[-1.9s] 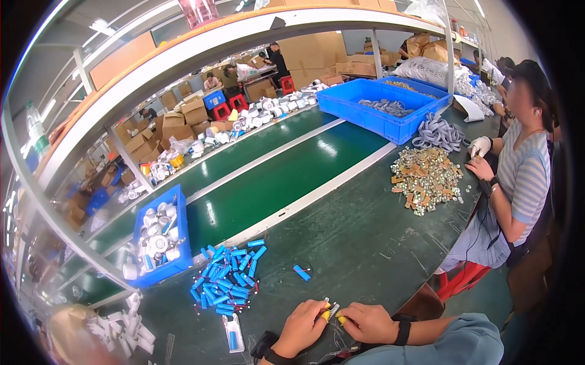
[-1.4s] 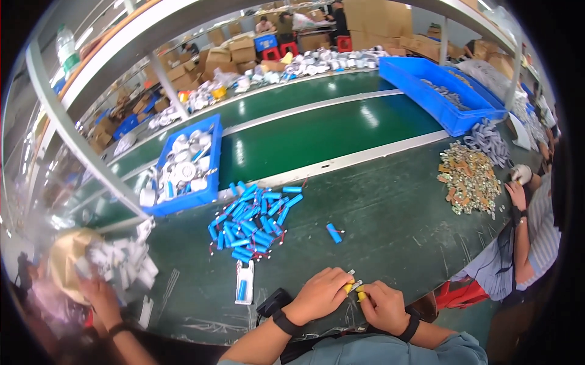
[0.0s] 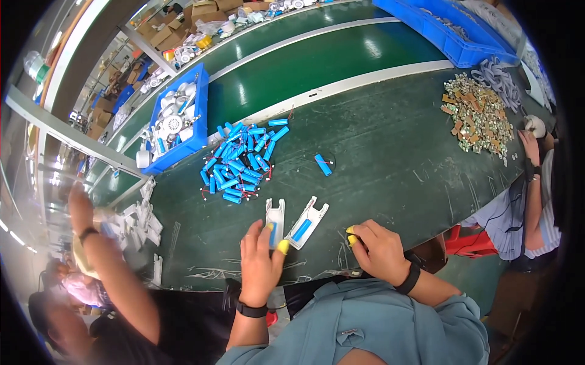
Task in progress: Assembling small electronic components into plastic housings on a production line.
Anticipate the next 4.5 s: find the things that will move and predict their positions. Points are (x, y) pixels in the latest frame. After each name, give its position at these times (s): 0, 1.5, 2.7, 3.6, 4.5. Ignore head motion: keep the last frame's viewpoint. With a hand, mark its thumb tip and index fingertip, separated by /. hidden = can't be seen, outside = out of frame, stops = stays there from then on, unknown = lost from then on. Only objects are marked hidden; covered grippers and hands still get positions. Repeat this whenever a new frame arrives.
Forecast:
white housing with blue battery: (273, 224) (303, 132) stops
white plastic housing: hidden hidden (240, 246) (352, 239) (363, 232)
white plastic housing: hidden hidden (224, 254) (349, 214) (349, 214)
blue battery with wires: (323, 164) (323, 164) (323, 164) (323, 164) (354, 249)
left hand: (281, 248)/(269, 227) (265, 225)/(240, 209) (263, 273)/(245, 259) (313, 195)/(318, 181) (334, 257)/(335, 236)
right hand: (356, 240)/(354, 231) (384, 233)/(380, 227) (381, 232)/(376, 226) (371, 242)/(369, 229) (367, 250)/(361, 237)

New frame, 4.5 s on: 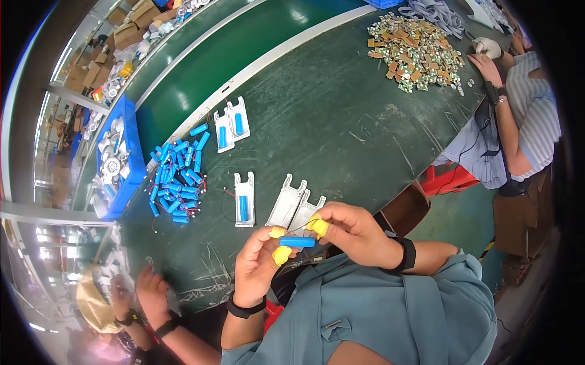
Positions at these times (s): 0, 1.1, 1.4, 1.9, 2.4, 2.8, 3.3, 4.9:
white plastic housing: (307, 214) (307, 214) (307, 214) (304, 229) (302, 236) (292, 219) (208, 124) (208, 124)
blue battery with wires: (297, 242) (311, 268) (317, 269) (302, 238) (300, 242) (285, 226) (208, 129) (208, 129)
left hand: (284, 252)/(280, 229) (304, 280)/(300, 258) (312, 282)/(302, 259) (303, 257)/(285, 238) (302, 257)/(287, 236) (281, 243)/(260, 225) (222, 184)/(206, 172) (196, 245)/(188, 232)
right hand: (318, 234)/(308, 222) (327, 265)/(316, 239) (331, 278)/(311, 260) (322, 238)/(311, 235) (319, 240)/(308, 237) (343, 209)/(333, 196) (334, 212)/(325, 201) (320, 251)/(300, 232)

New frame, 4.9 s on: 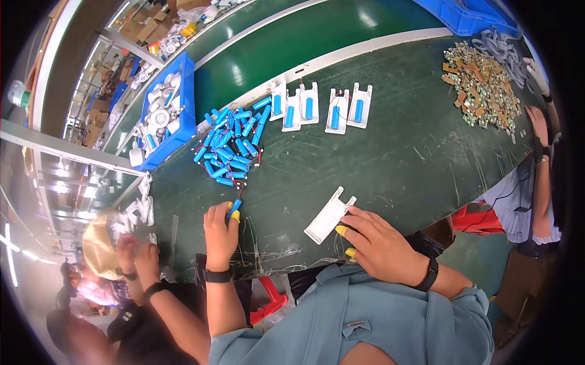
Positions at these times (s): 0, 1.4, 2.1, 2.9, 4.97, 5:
white plastic housing: (329, 216) (356, 197) (349, 231) (313, 116) (325, 88) (325, 88)
blue battery with wires: (234, 209) (384, 197) (349, 232) (309, 118) (324, 93) (324, 93)
left hand: (230, 217)/(226, 202) (362, 249)/(363, 224) (340, 248)/(338, 218) (303, 141)/(286, 126) (227, 147)/(209, 139) (220, 152)/(203, 145)
right hand: (355, 253)/(343, 230) (394, 210)/(393, 193) (366, 237)/(359, 228) (376, 219)/(371, 208) (370, 224)/(366, 204) (369, 225)/(365, 205)

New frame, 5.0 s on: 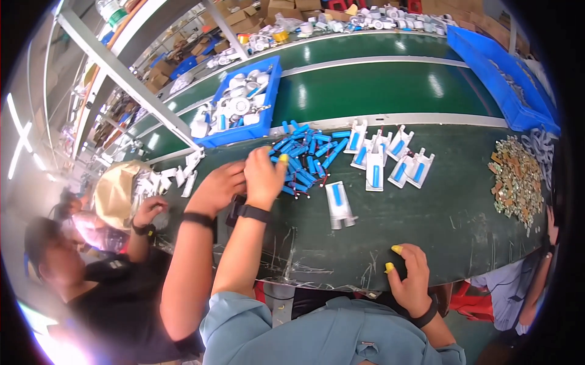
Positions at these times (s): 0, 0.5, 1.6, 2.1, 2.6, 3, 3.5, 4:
white housing with blue battery: (339, 204) (354, 200) (361, 183) stops
white plastic housing: hidden hidden hidden hidden hidden hidden (309, 250) (347, 252)
white plastic housing: hidden hidden hidden hidden hidden hidden (326, 240) (388, 249)
white plastic housing: hidden hidden hidden hidden hidden hidden (266, 229) (319, 227)
white plastic housing: hidden hidden hidden hidden hidden hidden (263, 256) (327, 253)
left hand: (286, 161)/(273, 148) (335, 209)/(346, 186) (209, 173)/(193, 169) (196, 176)/(188, 174) (193, 177)/(187, 173) (201, 192)/(188, 186) (298, 272)/(302, 250) (336, 274)/(344, 257)
right hand: (393, 269)/(398, 251) (389, 268)/(393, 250) (390, 269)/(393, 253) (383, 269)/(386, 256) (382, 268)/(386, 256) (382, 268)/(384, 256) (386, 270)/(388, 254) (386, 276)/(394, 251)

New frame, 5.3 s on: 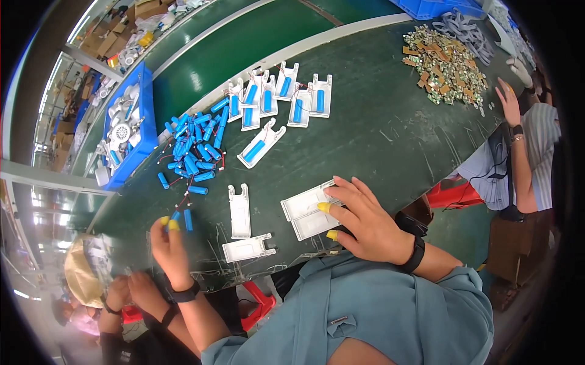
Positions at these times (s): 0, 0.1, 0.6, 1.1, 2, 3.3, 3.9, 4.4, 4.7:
white plastic housing: (318, 222) (317, 223) (316, 223) (310, 224) (317, 223) (323, 224) (267, 109) stops
blue battery with wires: (174, 219) (176, 222) (150, 212) (293, 245) (316, 227) (314, 231) (270, 113) stops
blue battery with wires: hidden hidden hidden hidden hidden hidden hidden (180, 193) (216, 207)
left hand: (176, 229)/(171, 221) (172, 229)/(168, 222) (153, 219)/(148, 212) (279, 254)/(275, 233) (299, 246)/(291, 223) (300, 249)/(295, 221) (234, 177)/(223, 159) (187, 211)/(186, 196) (202, 218)/(202, 204)
right hand: (340, 234)/(326, 215) (340, 233)/(327, 213) (343, 236)/(333, 220) (327, 255)/(319, 228) (338, 229)/(327, 219) (359, 209)/(353, 186) (357, 201)/(353, 183) (344, 214)/(337, 187) (350, 220)/(342, 198)

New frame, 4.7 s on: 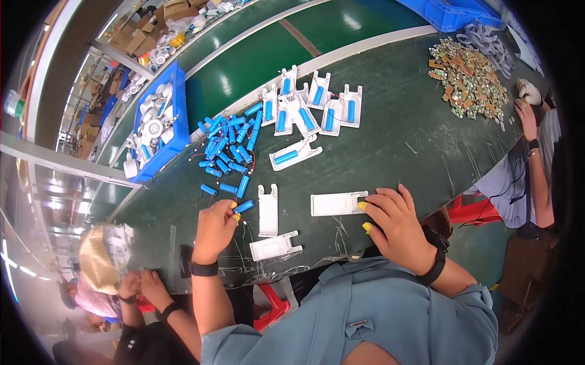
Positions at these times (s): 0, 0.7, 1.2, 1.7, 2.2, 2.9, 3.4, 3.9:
white plastic housing: (338, 203) (340, 207) (335, 209) (339, 205) (342, 223) (338, 226) (292, 142) (267, 137)
white plastic housing: (275, 246) (275, 246) (275, 246) (275, 246) (275, 246) (275, 246) (275, 246) (303, 242)
blue battery with wires: (243, 207) (217, 195) (223, 187) (336, 263) (344, 223) (336, 229) (286, 145) (264, 143)
left hand: (230, 217)/(231, 203) (210, 210)/(204, 195) (215, 199)/(215, 194) (327, 273)/(328, 255) (326, 240)/(320, 205) (328, 245)/(324, 214) (282, 195)/(247, 159) (286, 268)/(276, 244)
right hand: (373, 228)/(368, 205) (379, 220)/(373, 204) (356, 227)/(349, 213) (349, 271)/(339, 252) (362, 225)/(356, 214) (355, 231)/(345, 221) (372, 223)/(364, 210) (353, 254)/(341, 241)

